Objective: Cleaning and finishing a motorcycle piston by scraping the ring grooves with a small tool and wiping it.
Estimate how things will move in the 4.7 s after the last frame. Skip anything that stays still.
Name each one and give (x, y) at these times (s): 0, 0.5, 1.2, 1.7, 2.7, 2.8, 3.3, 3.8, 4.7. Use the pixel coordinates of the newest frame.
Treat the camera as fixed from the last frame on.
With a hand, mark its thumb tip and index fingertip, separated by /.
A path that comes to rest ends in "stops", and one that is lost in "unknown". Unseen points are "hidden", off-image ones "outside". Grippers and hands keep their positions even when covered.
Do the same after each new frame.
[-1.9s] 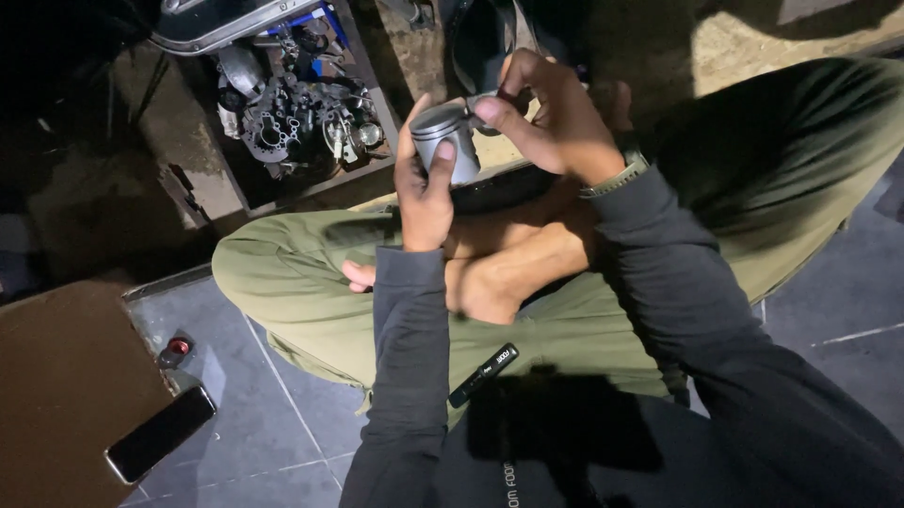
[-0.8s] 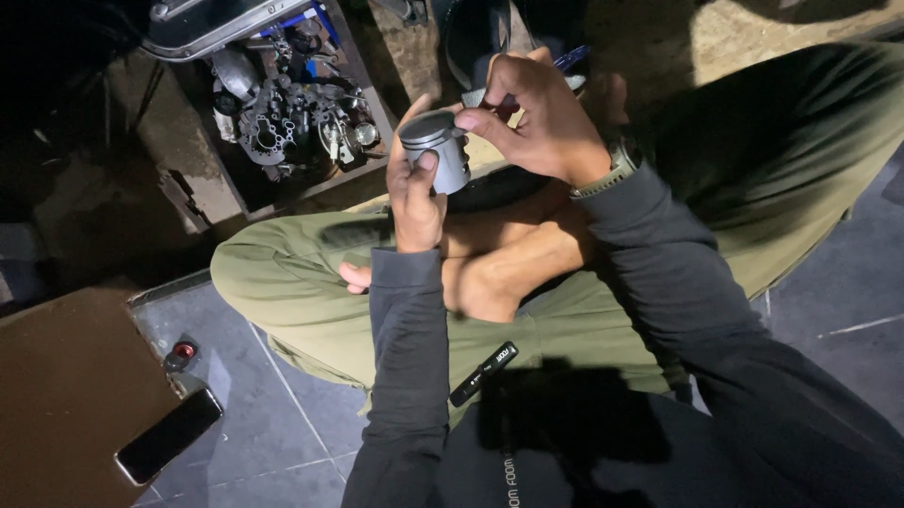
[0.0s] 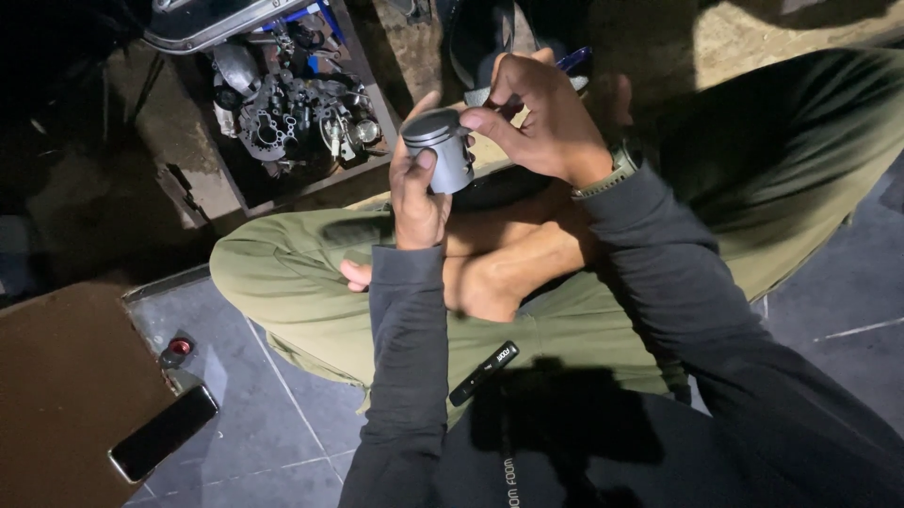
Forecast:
left hand: (431, 157)/(432, 97) (440, 157)/(424, 96) (455, 158)/(416, 98) (465, 159)/(415, 98) (464, 160)/(404, 103) (465, 160)/(404, 104) (476, 153)/(407, 105) (482, 152)/(405, 102) (473, 153)/(406, 101)

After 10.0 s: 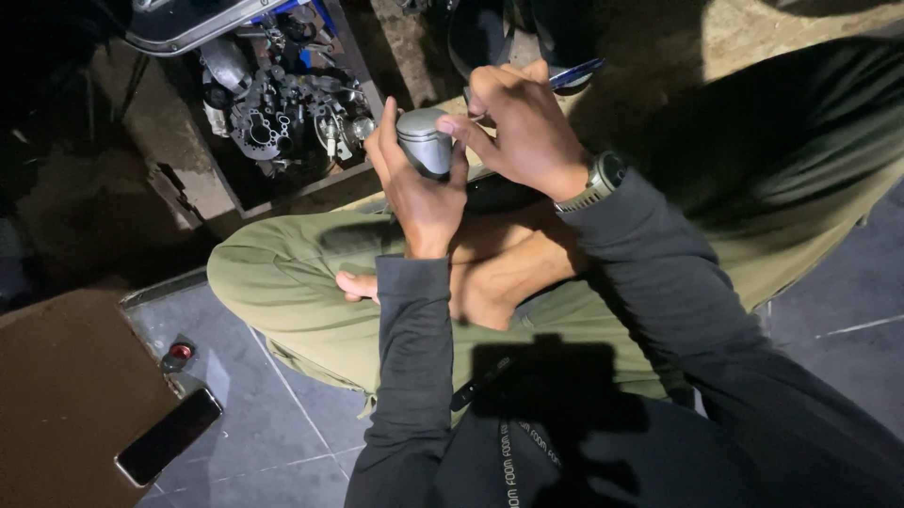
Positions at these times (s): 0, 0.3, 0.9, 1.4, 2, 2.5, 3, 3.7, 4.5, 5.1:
left hand: (458, 155)/(390, 104) (459, 149)/(389, 107) (443, 151)/(402, 105) (426, 145)/(401, 106) (449, 148)/(402, 106) (458, 147)/(393, 105) (458, 144)/(394, 110) (461, 152)/(393, 115) (456, 151)/(390, 118) (457, 155)/(398, 122)

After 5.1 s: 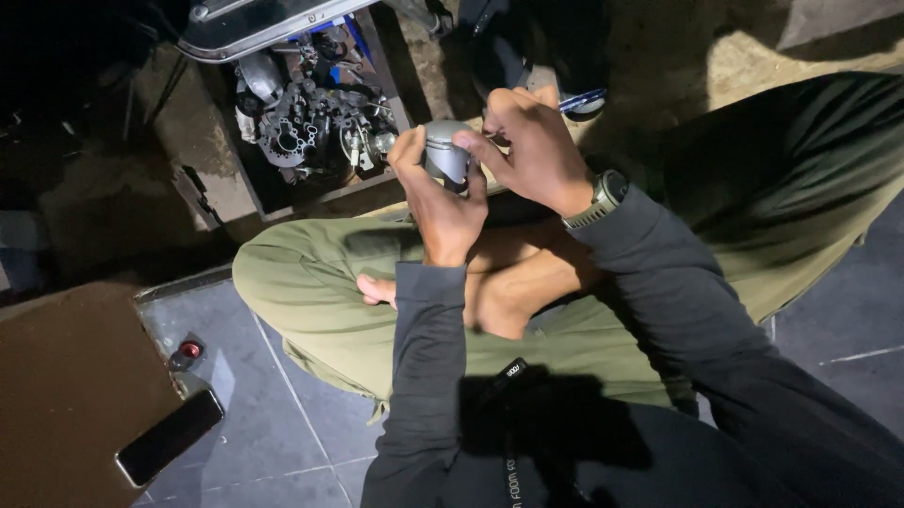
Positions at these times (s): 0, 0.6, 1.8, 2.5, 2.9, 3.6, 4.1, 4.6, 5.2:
blue-handled scraping knife: (569, 103) (577, 104) (574, 104) (576, 104) (574, 106) (561, 110) (542, 100) (585, 88) (564, 98)
left hand: (474, 168)/(422, 133) (480, 172)/(423, 123) (476, 165)/(416, 119) (475, 170)/(416, 125) (475, 170)/(420, 126) (489, 175)/(434, 119) (491, 167)/(431, 114) (486, 174)/(442, 115) (484, 167)/(444, 129)
right hand: (458, 140)/(494, 135) (468, 137)/(502, 133) (463, 136)/(498, 131) (467, 135)/(501, 131) (462, 137)/(499, 135) (464, 132)/(500, 131) (506, 89)/(533, 107) (483, 126)/(515, 124) (464, 166)/(499, 160)

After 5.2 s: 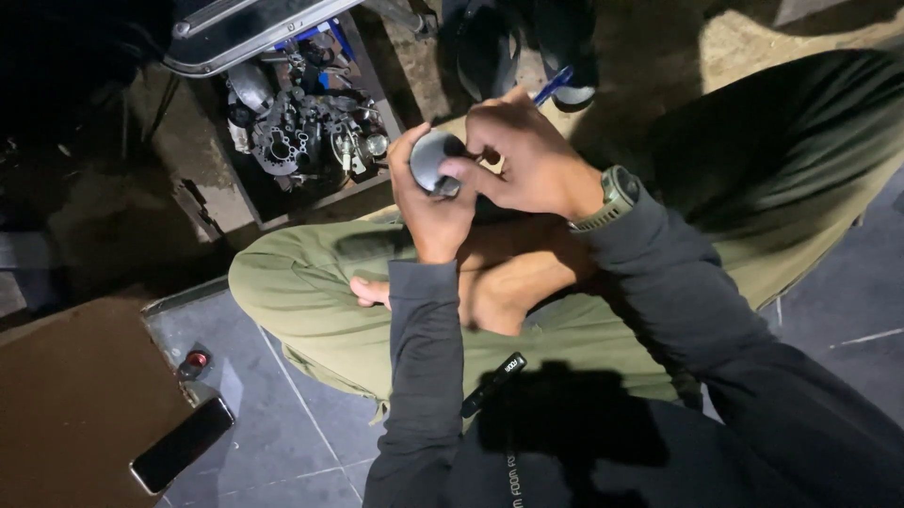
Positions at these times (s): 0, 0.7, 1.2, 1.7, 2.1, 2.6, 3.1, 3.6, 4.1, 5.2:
blue-handled scraping knife: (545, 92) (549, 90) (543, 93) (544, 92) (545, 91) (564, 77) (567, 70) (547, 83) (541, 86) (558, 79)
right hand: (449, 168)/(483, 159) (445, 178)/(481, 172) (442, 187)/(475, 177) (445, 185)/(478, 175) (451, 182)/(481, 169) (468, 156)/(506, 147) (470, 155)/(509, 149) (452, 181)/(490, 166) (447, 191)/(478, 173) (444, 178)/(490, 161)

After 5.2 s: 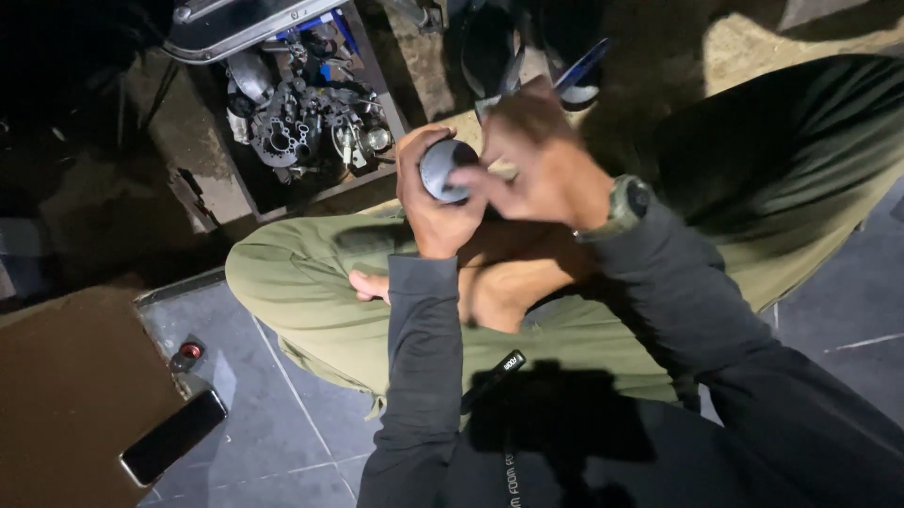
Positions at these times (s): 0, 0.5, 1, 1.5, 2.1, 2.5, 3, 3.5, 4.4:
blue-handled scraping knife: (569, 78) (557, 86) (558, 82) (573, 68) (594, 57) (595, 57) (598, 56) (594, 57) (601, 60)
right hand: (450, 177)/(498, 160) (451, 171)/(492, 165) (442, 182)/(480, 165) (456, 165)/(498, 154) (467, 143)/(515, 140) (471, 131)/(513, 127) (472, 131)/(510, 125) (470, 134)/(514, 135) (483, 119)/(527, 117)

